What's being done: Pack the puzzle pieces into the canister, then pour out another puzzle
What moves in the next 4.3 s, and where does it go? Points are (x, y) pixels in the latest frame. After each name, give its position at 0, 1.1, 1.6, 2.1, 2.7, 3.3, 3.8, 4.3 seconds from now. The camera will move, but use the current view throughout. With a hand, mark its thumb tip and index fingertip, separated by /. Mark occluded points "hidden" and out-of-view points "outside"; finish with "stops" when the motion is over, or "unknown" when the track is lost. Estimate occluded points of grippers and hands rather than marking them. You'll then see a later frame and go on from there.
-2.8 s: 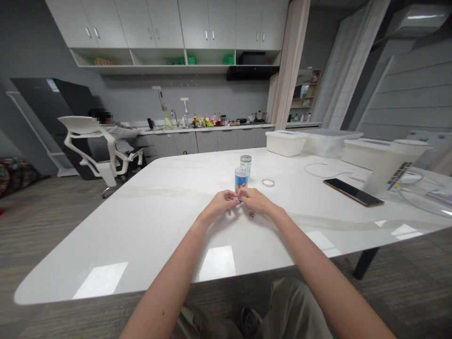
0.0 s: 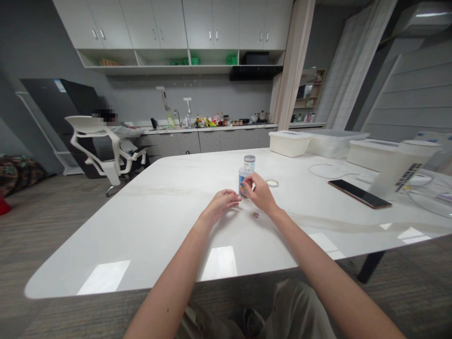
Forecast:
dark multicolored puzzle piece: (256, 215) (254, 217) (242, 204) (241, 206) (246, 190) (251, 174) hidden hidden
left hand: (242, 196)/(236, 195) (258, 221)/(257, 220) (244, 212)/(249, 206) (246, 217)/(250, 207) (244, 197)/(234, 190) stops
right hand: (245, 183)/(245, 184) (252, 191)/(252, 191) (252, 192)/(252, 192) (252, 192)/(252, 193) (240, 193)/(245, 202) (251, 173)/(249, 176) (250, 169)/(246, 168) (248, 174)/(253, 166)

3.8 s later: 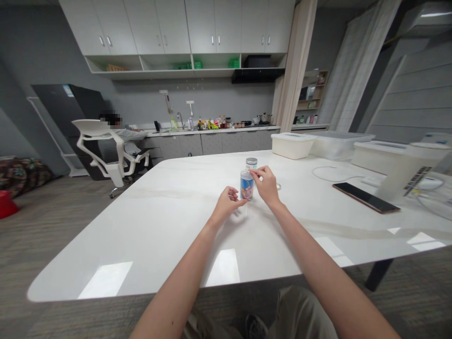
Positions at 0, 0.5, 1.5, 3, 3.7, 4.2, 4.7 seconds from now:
blue cartoon puzzle canister: (247, 186) (247, 186) (235, 188) (239, 194) (243, 195) stops
round silver canister lid: (278, 186) (278, 186) hidden (258, 177) (245, 181) stops
left hand: (249, 201)/(237, 194) (248, 202)/(237, 194) (241, 192)/(234, 189) (244, 201)/(236, 196) (248, 203)/(241, 198) stops
right hand: (252, 172)/(247, 171) (250, 176)/(255, 168) (266, 190)/(268, 184) (262, 170)/(262, 175) (241, 187)/(239, 178) (243, 186)/(238, 178) (246, 181)/(241, 174)

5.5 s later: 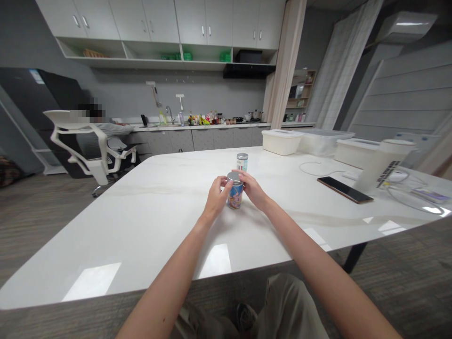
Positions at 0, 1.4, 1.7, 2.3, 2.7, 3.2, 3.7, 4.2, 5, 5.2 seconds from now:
blue cartoon puzzle canister: (235, 192) (234, 193) (234, 194) (233, 193) (230, 193) (235, 198) (230, 184) (225, 182) (231, 196) (231, 196)
round silver canister lid: (234, 177) (234, 179) (234, 180) (232, 178) (230, 177) (236, 174) (244, 181) (242, 180) (234, 176) (233, 177)
left hand: (231, 181)/(230, 180) (239, 192)/(234, 171) (239, 192)/(234, 175) (239, 191)/(229, 173) (236, 189)/(224, 172) (234, 189)/(229, 175) (236, 194)/(227, 174) (231, 188)/(220, 171) (237, 190)/(227, 178) (237, 189)/(225, 177)

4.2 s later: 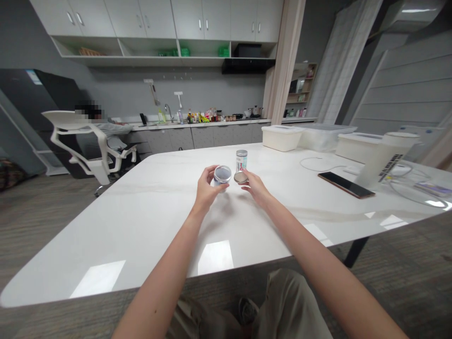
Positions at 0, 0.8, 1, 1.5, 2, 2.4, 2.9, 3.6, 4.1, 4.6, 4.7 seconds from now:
blue cartoon puzzle canister: (222, 179) (229, 193) (228, 192) (228, 193) (220, 188) (219, 186) (213, 182) (201, 169) stops
round silver canister lid: (241, 177) (231, 172) (229, 174) (226, 176) (218, 171) (218, 171) (212, 168) (199, 157) stops
left hand: (229, 185)/(219, 168) (236, 186)/(226, 175) (235, 186)/(224, 174) (234, 185)/(224, 174) (227, 182)/(214, 172) (227, 183)/(215, 172) (221, 186)/(214, 188) (220, 189)/(218, 184) (218, 192)/(218, 188) stops
right hand: (242, 169)/(238, 174) (233, 172)/(229, 171) (233, 173)/(228, 172) (231, 176)/(226, 174) (238, 171)/(233, 166) (241, 173)/(237, 164) (233, 182)/(232, 177) (232, 187)/(232, 183) (235, 184)/(237, 179) (234, 171)/(249, 163) (232, 169)/(248, 161)

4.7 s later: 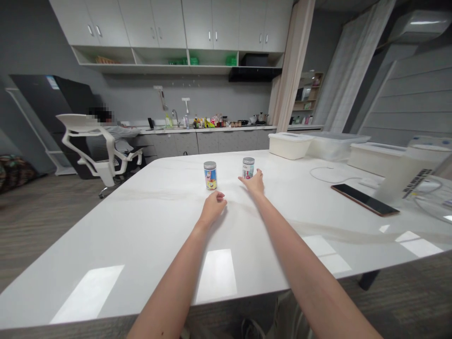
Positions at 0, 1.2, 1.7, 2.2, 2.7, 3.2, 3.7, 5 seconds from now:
white and teal puzzle canister: (248, 170) (241, 189) (240, 194) (242, 191) (246, 197) (244, 203) (242, 195) (243, 195)
round silver canister lid: (249, 160) (240, 173) (243, 178) (248, 180) (253, 182) (252, 185) (262, 176) (254, 191)
left hand: (224, 202)/(224, 198) (227, 189)/(228, 189) (245, 196)/(242, 190) (245, 200)/(241, 188) (252, 203)/(245, 195) (248, 203)/(247, 202) (247, 196)/(246, 191) (248, 210)/(247, 201)
right hand: (240, 178)/(256, 169) (236, 197)/(236, 186) (234, 202)/(231, 189) (245, 179)/(245, 177) (250, 173)/(249, 187) (250, 176)/(251, 189) (268, 166)/(256, 178) (254, 195)/(253, 192)

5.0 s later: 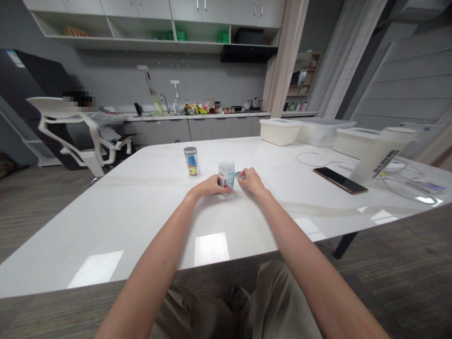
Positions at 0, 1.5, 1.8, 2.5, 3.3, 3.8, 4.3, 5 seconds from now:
left hand: (233, 192)/(233, 185) (234, 189)/(232, 175) (230, 185)/(223, 173) (227, 184)/(223, 174) (225, 182)/(220, 173) (218, 167)/(211, 167) (222, 169)/(213, 171) (223, 171)/(215, 171)
right hand: (240, 179)/(240, 177) (233, 173)/(229, 175) (233, 166)/(231, 174) (235, 161)/(228, 165) (238, 166)/(232, 166) (235, 167)/(230, 168) (224, 174)/(221, 174) (223, 177)/(225, 168)

